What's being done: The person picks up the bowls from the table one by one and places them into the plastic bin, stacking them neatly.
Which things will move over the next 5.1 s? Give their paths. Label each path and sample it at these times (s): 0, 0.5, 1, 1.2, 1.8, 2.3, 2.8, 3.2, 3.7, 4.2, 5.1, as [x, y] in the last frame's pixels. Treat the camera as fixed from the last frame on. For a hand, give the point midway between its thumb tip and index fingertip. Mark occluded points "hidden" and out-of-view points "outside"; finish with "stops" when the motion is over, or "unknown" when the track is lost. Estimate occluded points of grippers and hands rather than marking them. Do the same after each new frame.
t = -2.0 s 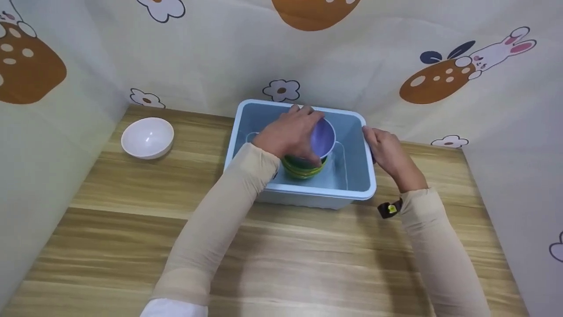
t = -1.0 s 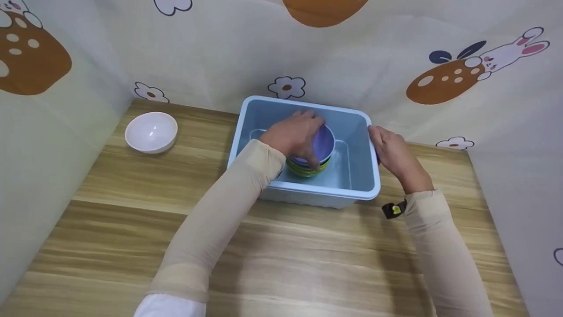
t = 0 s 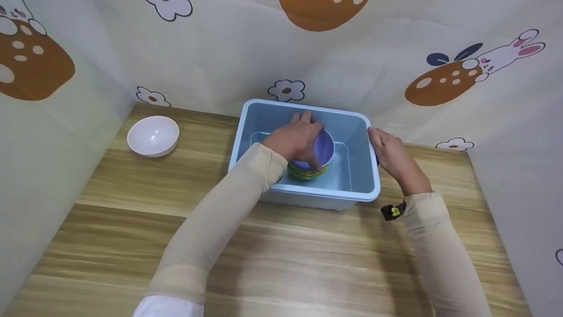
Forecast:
left hand: [319, 152] [323, 142] [327, 124] [329, 116] [322, 93] [288, 81] [253, 67] [217, 65] [190, 73] [170, 89] [167, 110]

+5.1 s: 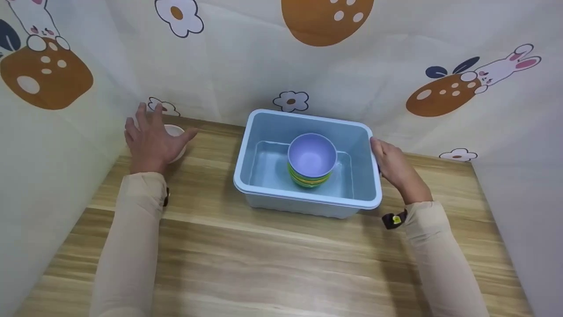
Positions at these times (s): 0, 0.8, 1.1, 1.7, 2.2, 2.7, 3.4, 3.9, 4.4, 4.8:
white bowl: [165, 143] [165, 143] [165, 143] [165, 142] [161, 140] [163, 134] [176, 121] [192, 108] [209, 103] [224, 99]
left hand: [176, 119] [176, 132] [176, 136] [177, 138] [172, 138] [173, 131] [186, 118] [204, 105] [219, 99] [236, 97]

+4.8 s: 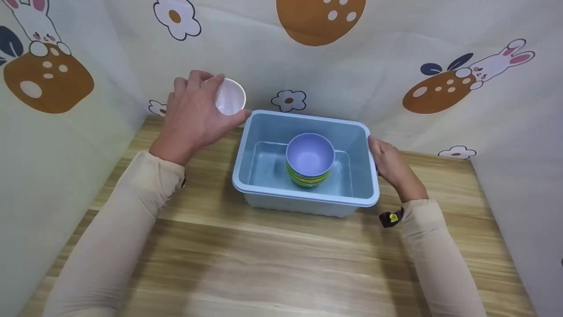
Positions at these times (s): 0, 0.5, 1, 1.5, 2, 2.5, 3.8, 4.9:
white bowl: [221, 99] [248, 96] [279, 104] [297, 108] [305, 112] [306, 119] [314, 135] [312, 151]
left hand: [234, 97] [261, 96] [291, 110] [310, 113] [317, 118] [320, 124] [330, 141] [324, 163]

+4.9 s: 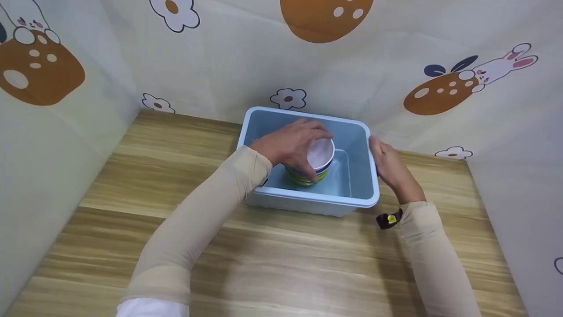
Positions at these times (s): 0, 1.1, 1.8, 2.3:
left hand: [323, 163] [321, 165] [322, 165] [335, 153]

